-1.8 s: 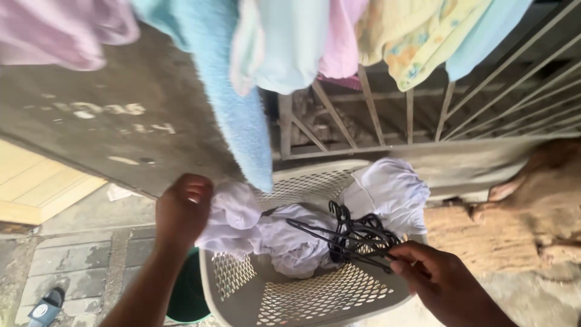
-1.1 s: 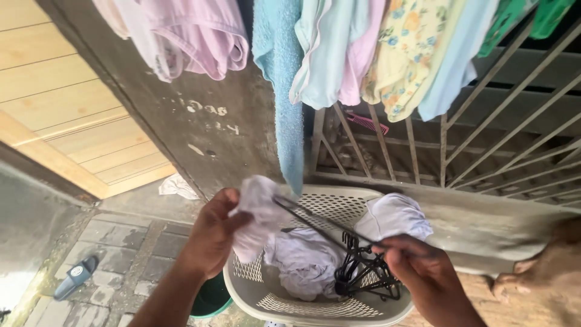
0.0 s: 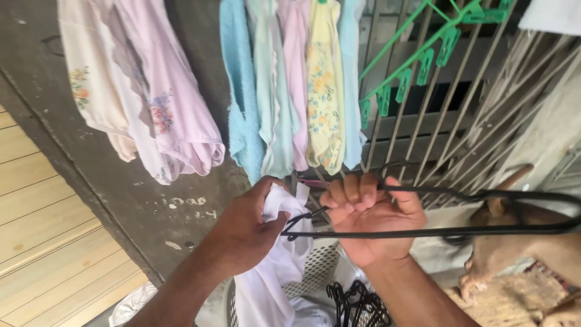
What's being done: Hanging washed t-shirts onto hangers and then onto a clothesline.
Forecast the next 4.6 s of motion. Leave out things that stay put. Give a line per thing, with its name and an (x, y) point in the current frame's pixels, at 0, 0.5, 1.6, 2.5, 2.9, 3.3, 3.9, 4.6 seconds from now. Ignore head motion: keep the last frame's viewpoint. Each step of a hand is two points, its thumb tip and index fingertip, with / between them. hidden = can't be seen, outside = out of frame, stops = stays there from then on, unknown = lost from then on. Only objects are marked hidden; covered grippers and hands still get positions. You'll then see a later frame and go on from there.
white V-neck t-shirt: (271, 263) (281, 262) (344, 269) (353, 274) (345, 265) (333, 249) (325, 238) (336, 162)
black plastic hanger: (409, 211) (337, 204) (412, 218) (413, 224) (370, 202) (343, 189) (305, 165) (347, 17)
left hand: (290, 214)/(284, 191) (236, 210)/(231, 186) (274, 214)/(284, 200) (315, 206)/(315, 184) (293, 179)/(286, 171) (267, 183)/(262, 175) (238, 161)/(235, 150) (269, 19)/(261, 6)
right hand: (393, 181)/(373, 207) (352, 188)/(356, 211) (423, 216)/(434, 242) (424, 214)/(422, 232) (465, 208)/(439, 216) (459, 205)/(461, 212) (470, 208)/(472, 186) (530, 39)/(526, 30)

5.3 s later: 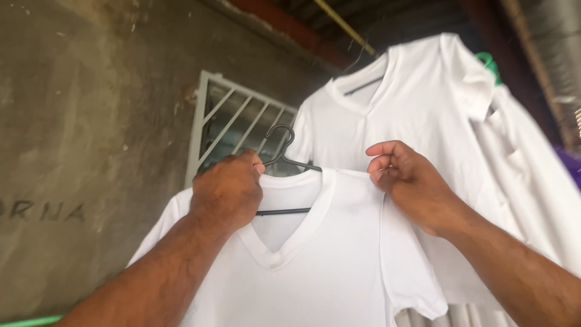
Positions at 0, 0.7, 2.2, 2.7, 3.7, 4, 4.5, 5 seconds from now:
white V-neck t-shirt: (300, 272) (359, 190) (308, 303) hidden hidden hidden hidden hidden
black plastic hanger: (281, 179) (337, 110) hidden hidden hidden hidden hidden hidden
left hand: (256, 174)/(257, 173) (307, 125)/(279, 106) outside unknown
right hand: (376, 180)/(365, 164) (397, 94)/(402, 100) outside outside unknown

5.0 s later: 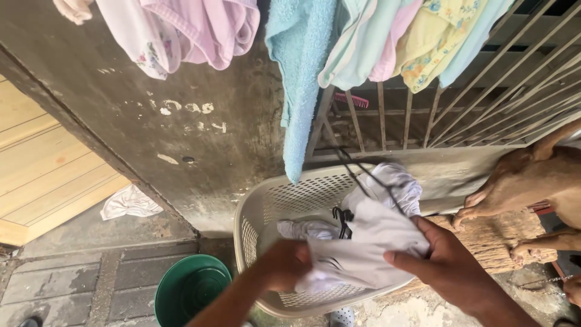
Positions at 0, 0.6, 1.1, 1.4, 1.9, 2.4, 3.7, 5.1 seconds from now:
white crew-neck t-shirt: (363, 250) (306, 244) (305, 249) (290, 252) (320, 231) (337, 232) (340, 263) (353, 230)
black plastic hanger: (381, 195) (375, 203) (381, 217) (388, 249) (389, 238) (361, 227) (394, 207) (377, 199)
left hand: (315, 271)/(314, 275) (293, 236)/(292, 230) (310, 248)/(308, 232) (312, 245)/(309, 241) (320, 217)/(323, 217) (351, 214)/(362, 200) (358, 260)/(361, 256) (337, 222)/(349, 200)
right hand: (391, 256)/(393, 230) (394, 235)/(382, 235) (404, 246)/(392, 246) (417, 255)/(408, 245) (398, 241)/(389, 223) (351, 240)/(356, 230) (402, 242)/(386, 233) (373, 222)/(378, 215)

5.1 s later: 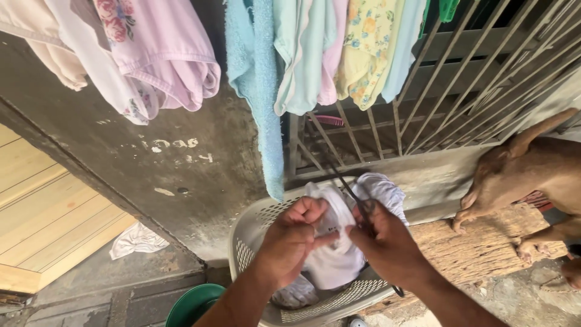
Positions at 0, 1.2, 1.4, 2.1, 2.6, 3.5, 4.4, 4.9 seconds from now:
white crew-neck t-shirt: (331, 241) (322, 255) (321, 235) (287, 245) (284, 249) (305, 245) (285, 228) (301, 231)
black plastic hanger: (354, 209) (387, 238) (362, 208) (350, 229) (377, 245) (395, 256) (371, 231) (356, 243)
left hand: (315, 235)/(325, 213) (323, 256)/(336, 233) (315, 255)/(329, 207) (273, 227)/(303, 215) (259, 254)/(285, 242) (253, 259)/(282, 246) (227, 192)/(299, 199) (253, 204)/(314, 204)
right hand: (348, 231)/(354, 224) (364, 235)/(382, 232) (359, 239)/(378, 237) (338, 230)/(333, 237) (377, 210)/(370, 226) (385, 218)/(371, 220) (354, 232)/(349, 233) (349, 228)/(339, 216)

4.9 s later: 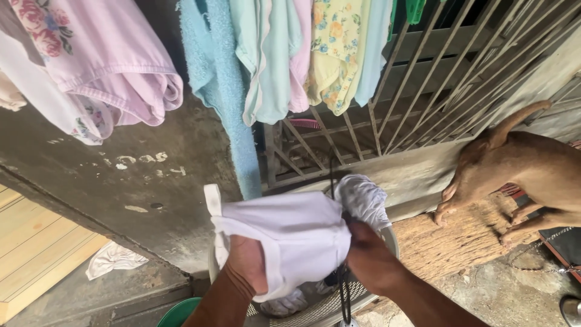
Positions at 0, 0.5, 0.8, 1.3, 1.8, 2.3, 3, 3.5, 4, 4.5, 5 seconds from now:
white crew-neck t-shirt: (286, 238) (292, 225) (282, 253) (294, 251) (315, 239) (329, 246) (331, 248) (336, 249) (331, 248) (305, 236) (327, 241)
black plastic hanger: (343, 245) (392, 205) (385, 216) (321, 256) (328, 227) (333, 216) (330, 210) (330, 208) (340, 201) (386, 188) (391, 177)
left hand: (234, 214)/(298, 209) (233, 197)/(276, 191) (250, 211)/(274, 216) (272, 206)/(299, 218) (300, 203)/(322, 203) (237, 174)/(270, 208) (256, 174)/(258, 185) (262, 176)/(259, 183) (303, 226)/(307, 222) (241, 224)/(257, 235) (224, 192)/(233, 182)
right hand: (336, 231)/(325, 219) (372, 222)/(381, 214) (369, 218)/(392, 233) (371, 223)/(373, 247) (336, 224)/(340, 236) (354, 208)/(368, 220) (351, 203)/(365, 213) (362, 205)/(358, 196) (348, 195)/(362, 205) (397, 183)/(403, 196) (409, 168)/(414, 184)

